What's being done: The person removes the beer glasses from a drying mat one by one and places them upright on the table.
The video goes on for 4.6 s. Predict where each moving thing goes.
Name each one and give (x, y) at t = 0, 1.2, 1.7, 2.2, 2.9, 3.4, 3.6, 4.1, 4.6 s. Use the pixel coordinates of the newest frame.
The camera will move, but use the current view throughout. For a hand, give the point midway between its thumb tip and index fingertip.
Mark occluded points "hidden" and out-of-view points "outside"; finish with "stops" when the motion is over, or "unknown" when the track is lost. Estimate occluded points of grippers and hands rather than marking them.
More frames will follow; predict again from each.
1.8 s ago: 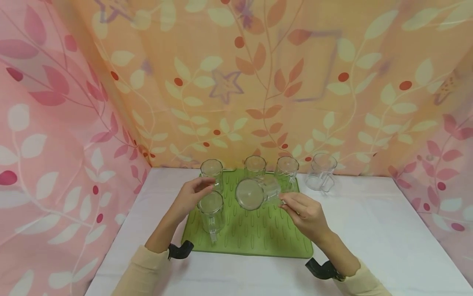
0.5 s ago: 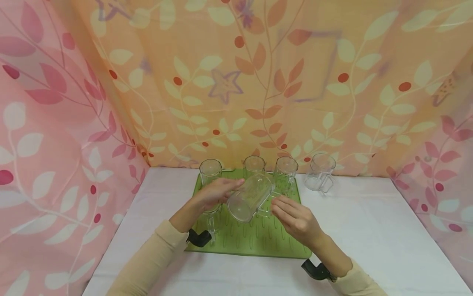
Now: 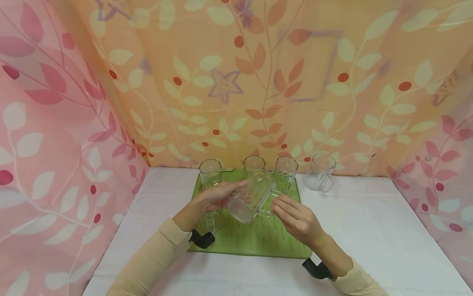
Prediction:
clear glass beer mug: (251, 197) (251, 195) (251, 195) (252, 196) (254, 201) (255, 207) (255, 209) (257, 212) (257, 212)
left hand: (247, 188) (247, 185) (247, 188) (248, 193) (248, 198) (249, 205) (249, 207) (250, 211) (250, 213)
right hand: (272, 209) (273, 207) (271, 213) (277, 203) (284, 196) (283, 198) (283, 200) (281, 205) (281, 208)

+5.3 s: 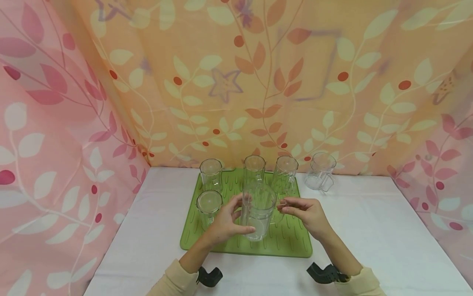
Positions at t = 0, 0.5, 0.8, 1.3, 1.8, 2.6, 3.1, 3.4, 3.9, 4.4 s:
clear glass beer mug: (259, 212) (260, 212) (260, 211) (262, 209) (265, 202) (281, 180) (298, 169) (314, 162) (340, 150) (362, 149)
left hand: (251, 212) (253, 212) (253, 211) (254, 211) (249, 209) (225, 200) (199, 196) (189, 198) (188, 209) (189, 220)
right hand: (282, 207) (283, 206) (284, 206) (285, 204) (289, 199) (307, 183) (324, 172) (339, 165) (369, 156) (389, 158)

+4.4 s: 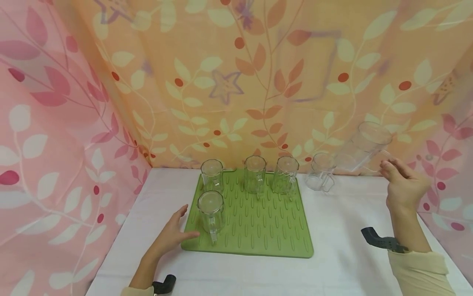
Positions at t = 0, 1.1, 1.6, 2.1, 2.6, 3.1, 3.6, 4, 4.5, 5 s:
clear glass beer mug: (362, 149) (359, 166) (349, 173) (344, 174) stops
left hand: (191, 220) (192, 232) (190, 234) stops
right hand: (389, 158) (378, 173) (365, 181) (358, 184) (357, 185) (349, 191) (317, 197) (287, 204) (261, 213) (239, 223)

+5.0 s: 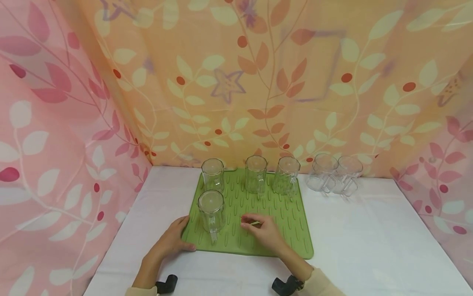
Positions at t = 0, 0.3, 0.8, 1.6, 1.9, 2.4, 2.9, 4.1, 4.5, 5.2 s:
clear glass beer mug: (212, 211) (212, 211) (212, 211) (212, 212) (213, 212) (214, 212) (221, 213) (237, 212) (249, 209) (262, 202)
right hand: (239, 223) (228, 228) (215, 236) (207, 239) (209, 238) (220, 234) (233, 227) (255, 217) (267, 214) (282, 208)

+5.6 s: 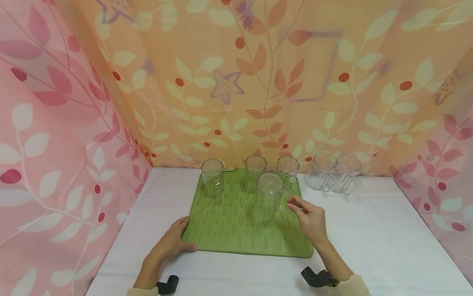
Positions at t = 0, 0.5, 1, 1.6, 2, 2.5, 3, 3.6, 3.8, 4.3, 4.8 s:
clear glass beer mug: (269, 197) (269, 196) (270, 195) (270, 195) (268, 194) (266, 193) (261, 195) (256, 200) (254, 201) stops
right hand: (288, 203) (289, 204) (290, 203) (289, 202) (288, 202) (286, 202) (281, 206) (274, 211) (273, 212) (272, 216) (271, 217)

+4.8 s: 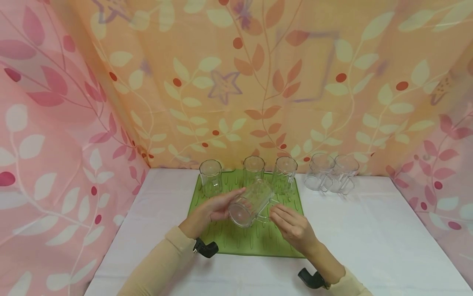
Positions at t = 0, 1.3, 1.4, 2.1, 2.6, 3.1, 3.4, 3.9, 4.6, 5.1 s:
clear glass beer mug: (251, 204) (248, 203) (248, 204) (248, 208) (250, 212) (253, 213) (253, 215) stops
left hand: (246, 197) (243, 199) (243, 201) (244, 205) (242, 210) (244, 215) (245, 217) stops
right hand: (270, 217) (269, 217) (270, 214) (277, 201) (276, 205) (276, 208) (277, 209) (276, 212) stops

